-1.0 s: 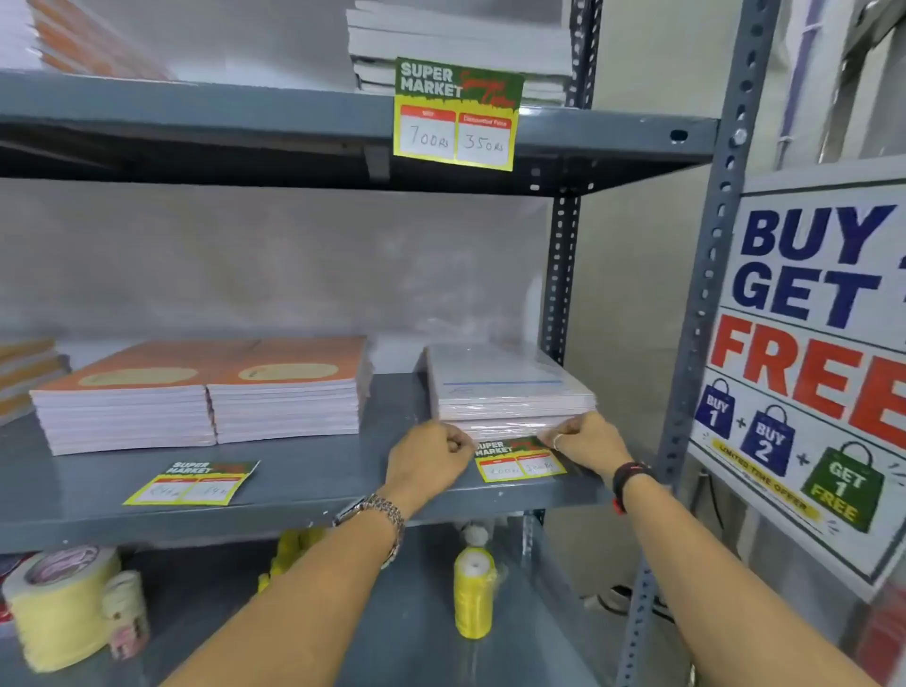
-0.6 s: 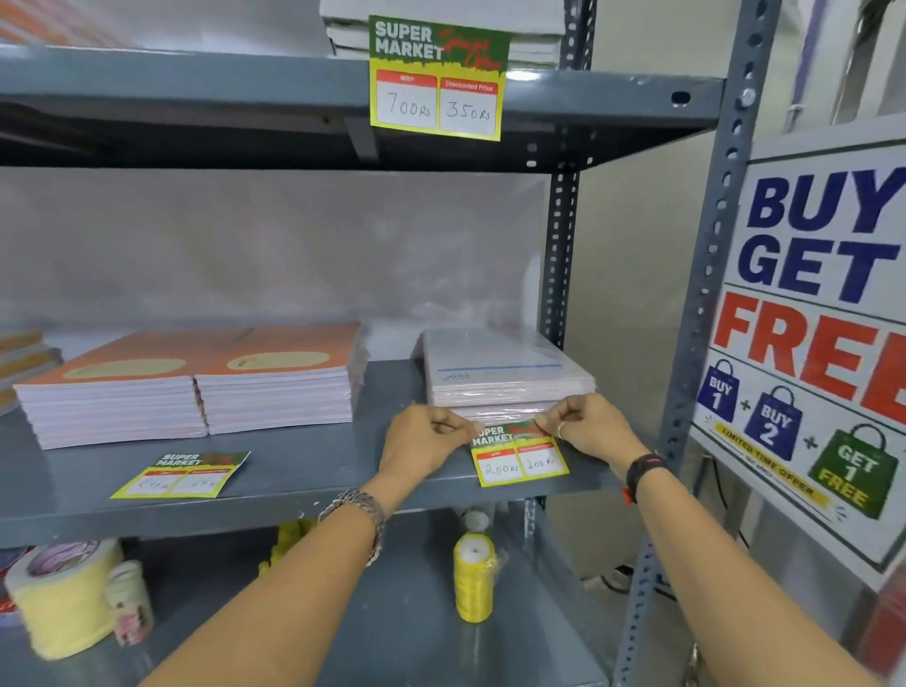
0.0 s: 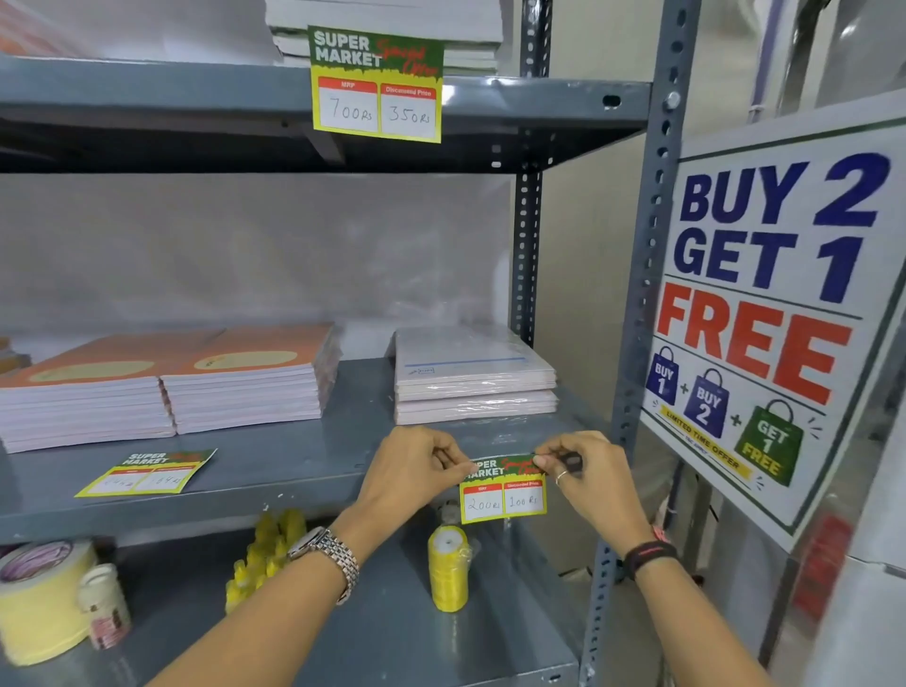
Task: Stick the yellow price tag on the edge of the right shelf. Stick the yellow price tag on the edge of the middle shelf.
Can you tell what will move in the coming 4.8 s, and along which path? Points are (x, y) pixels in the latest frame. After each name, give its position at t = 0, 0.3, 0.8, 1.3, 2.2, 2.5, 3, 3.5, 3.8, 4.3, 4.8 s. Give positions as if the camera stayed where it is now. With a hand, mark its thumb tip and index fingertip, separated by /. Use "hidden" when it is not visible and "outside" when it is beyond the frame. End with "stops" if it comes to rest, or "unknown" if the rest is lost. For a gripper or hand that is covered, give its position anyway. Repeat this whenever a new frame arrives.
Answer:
yellow and green price tag: (503, 489) (504, 489) (499, 492) (499, 486) (425, 500) stops
yellow and green price tag: (147, 473) (147, 473) (147, 473) (147, 473) (148, 476) (132, 472) (71, 546) (86, 543) (95, 542) (109, 541) (127, 532)
left hand: (477, 468)/(464, 469) (476, 469)/(462, 472) (484, 461)/(485, 422) (481, 456)/(486, 423) (129, 455)/(125, 461) (132, 449)/(109, 451) (48, 498)/(27, 515) (58, 505)/(36, 518) (59, 512)/(43, 509) (46, 510)/(116, 470) (78, 505)/(114, 466)
right hand: (540, 462)/(536, 455) (536, 457)/(537, 455) (500, 462)/(499, 418) (537, 459)/(500, 429) (173, 449)/(218, 453) (170, 447)/(181, 450) (133, 507)/(138, 504) (141, 505)/(144, 505) (137, 501)/(161, 501) (91, 515)/(158, 454) (180, 499)/(156, 465)

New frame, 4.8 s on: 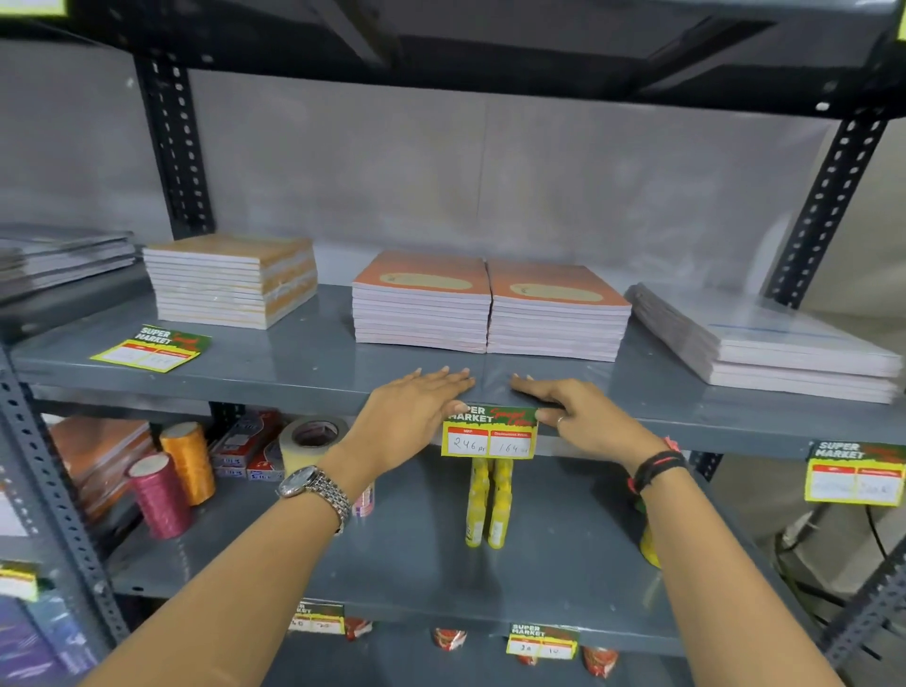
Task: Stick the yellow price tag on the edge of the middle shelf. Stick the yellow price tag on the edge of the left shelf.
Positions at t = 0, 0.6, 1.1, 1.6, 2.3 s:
yellow and green price tag: (153, 348) (153, 348) (140, 346) (92, 399) (97, 403)
left hand: (461, 400)/(473, 371) (158, 325)/(148, 305) (143, 320)/(146, 321) (88, 370)/(91, 369) (119, 377)/(137, 337)
right hand: (540, 413)/(509, 378) (246, 346)/(262, 334) (189, 332)/(199, 340) (159, 377)/(162, 379) (125, 377)/(180, 338)

